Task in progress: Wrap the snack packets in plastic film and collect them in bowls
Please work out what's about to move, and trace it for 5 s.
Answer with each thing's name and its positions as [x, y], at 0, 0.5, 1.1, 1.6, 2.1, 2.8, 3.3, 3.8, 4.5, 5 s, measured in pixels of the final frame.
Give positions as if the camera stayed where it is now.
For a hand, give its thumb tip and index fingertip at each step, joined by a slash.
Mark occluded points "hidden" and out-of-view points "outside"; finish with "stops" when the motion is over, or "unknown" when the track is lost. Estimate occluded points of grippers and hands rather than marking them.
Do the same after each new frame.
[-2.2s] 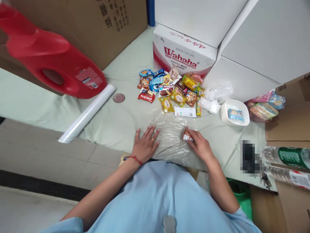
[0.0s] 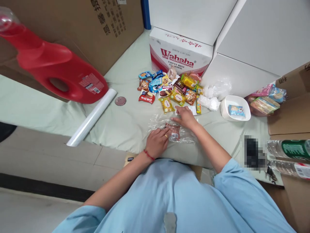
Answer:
brown snack packet: [173, 133] [173, 136] [166, 132] [166, 133] [170, 134] [170, 134] [171, 134] [166, 132] [170, 130] [183, 143]
clear plastic film sheet: [172, 128] [165, 131] [167, 132] [170, 133] [176, 135] [176, 138] [178, 139] [166, 132] [170, 130] [183, 143]
left hand: [168, 138]/[172, 132] [168, 138]/[172, 133] [154, 122]/[153, 119] [157, 125]/[154, 122] [173, 140]/[177, 137] [168, 145]/[177, 138] [169, 144]/[177, 139] [167, 145]/[176, 140] [150, 143]/[153, 139] [180, 142]/[181, 138]
right hand: [173, 118]/[174, 109] [174, 131]/[172, 130] [171, 139]/[163, 133] [173, 143]/[165, 134] unknown

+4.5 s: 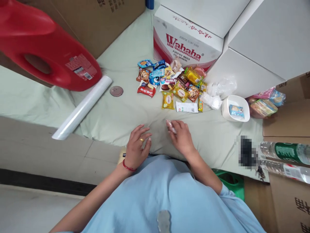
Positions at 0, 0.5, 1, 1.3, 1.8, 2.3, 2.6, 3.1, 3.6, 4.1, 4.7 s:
brown snack packet: [171, 127] [184, 140] [232, 107] stops
clear plastic film sheet: [171, 127] [184, 140] [232, 107] stops
clear plastic film sheet: [209, 100] [209, 100] [209, 100] [209, 100] [211, 99] [188, 130] [186, 130] [181, 133] [181, 130] [186, 132] [185, 137]
left hand: [150, 140]/[153, 136] [181, 140]/[182, 136] [157, 137]/[160, 134] [158, 138]/[161, 136] [154, 137]/[157, 136] [181, 133]/[176, 132] [181, 132]/[177, 132] [171, 126]/[168, 131] [159, 124]/[157, 124] [180, 142]/[178, 130] [176, 128]/[172, 133]
right hand: [170, 130]/[169, 122] [189, 138]/[185, 133] [235, 103]/[233, 102] [233, 96]/[230, 95] [211, 100]/[212, 101] [199, 129]/[198, 130] [209, 126]/[205, 130] [193, 132]/[193, 132] [190, 131]/[192, 131] [195, 130]/[197, 129] [202, 132]/[203, 129]

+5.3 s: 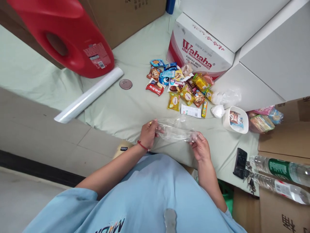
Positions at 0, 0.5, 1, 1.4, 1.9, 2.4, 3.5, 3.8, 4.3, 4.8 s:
clear plastic film sheet: [175, 131] [174, 131] [170, 130] [172, 130] [168, 134] [167, 126] [168, 132] [169, 132] [172, 132] [173, 130]
left hand: [158, 118]/[157, 127] [157, 118]/[157, 125] [146, 112]/[153, 121] [164, 116]/[167, 120] [160, 118]/[167, 116] [152, 115]/[150, 109] [153, 137]/[156, 128] [149, 131]/[150, 120] [149, 131]/[152, 120] [158, 130]/[162, 127]
right hand: [192, 134]/[194, 136] [184, 140]/[185, 133] [193, 133]/[192, 136] [203, 136]/[198, 133] [192, 137]/[191, 129] [197, 141]/[198, 142] [188, 127]/[188, 125] [204, 123]/[202, 124] [196, 119]/[195, 120] [195, 142]/[192, 137]

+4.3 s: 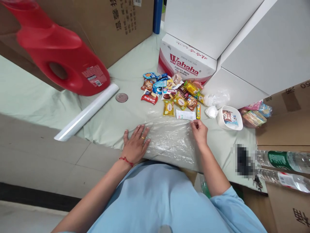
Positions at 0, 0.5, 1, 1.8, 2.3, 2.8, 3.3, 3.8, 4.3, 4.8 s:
clear plastic film sheet: [170, 137] [172, 135] [179, 142] stops
white and purple cookie packet: [169, 95] [169, 95] [169, 95] [169, 95] [169, 95] [185, 93] [170, 146] [190, 122] [168, 143] [171, 143]
yellow snack packet: [181, 102] [181, 102] [181, 102] [181, 102] [178, 101] [179, 109] [195, 115] stops
left hand: [148, 139]/[149, 128] [156, 137]/[159, 133] [165, 130]/[168, 122] [164, 133]/[165, 126] [160, 136]/[163, 127] [161, 136]/[163, 127] [158, 141]/[161, 131] [157, 141]/[160, 131] [157, 141]/[159, 130] [150, 143]/[154, 131]
right hand: [191, 122]/[191, 123] [193, 143]/[189, 139] [181, 176]/[174, 172] [159, 162]/[154, 156] [178, 97]/[176, 92] [179, 100]/[184, 92] [174, 149]/[172, 142] [185, 122]/[194, 118] [170, 147]/[172, 141] [182, 154]/[182, 148]

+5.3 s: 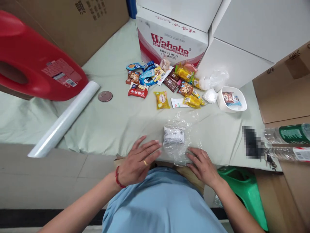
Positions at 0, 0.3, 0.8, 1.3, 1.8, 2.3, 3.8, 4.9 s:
clear plastic film sheet: [178, 139] [185, 138] [174, 139] [170, 135] [166, 129] [164, 127] [169, 133] hidden
white and purple cookie packet: [174, 135] [174, 135] [174, 135] [174, 135] [174, 135] [174, 135] [163, 134] hidden
left hand: [149, 159]/[165, 152] [185, 149]/[192, 140] [152, 139]/[156, 134] [151, 144]/[158, 135] [141, 138]/[141, 139] [128, 136]/[127, 131] [155, 135]/[157, 133] [150, 154]/[157, 146]
right hand: [190, 164]/[186, 156] [190, 162]/[185, 156] [193, 161]/[186, 158] [196, 155]/[188, 153] [193, 133]/[189, 133] [185, 118]/[183, 115] [168, 144]/[159, 143] [149, 133]/[156, 128]

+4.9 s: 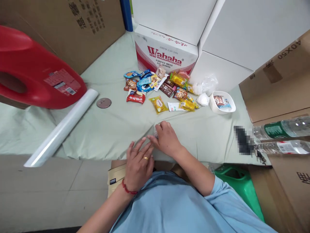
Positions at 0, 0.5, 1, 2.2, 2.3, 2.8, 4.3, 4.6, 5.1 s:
clear plastic film sheet: hidden [195, 116] [225, 106] stops
white and purple cookie packet: hidden [196, 116] [225, 105] stops
crumpled plastic film piece: [205, 86] [205, 86] [205, 86] [193, 86] [196, 92] [179, 136] [164, 137] [166, 139] [174, 141]
left hand: [150, 155]/[157, 148] [144, 141]/[146, 138] [144, 141]/[147, 137] [142, 141]/[146, 138] [142, 141]/[145, 138] [179, 140]/[174, 134] [167, 146]/[168, 145] [167, 142]/[165, 148] [160, 142]/[159, 147]
right hand: [148, 136]/[154, 131] [203, 118]/[203, 111] [229, 107]/[229, 106] [197, 83]/[198, 83] [200, 92]/[201, 92] [183, 131]/[184, 130] [165, 141]/[164, 140] [167, 144]/[168, 144] [185, 137]/[184, 138]

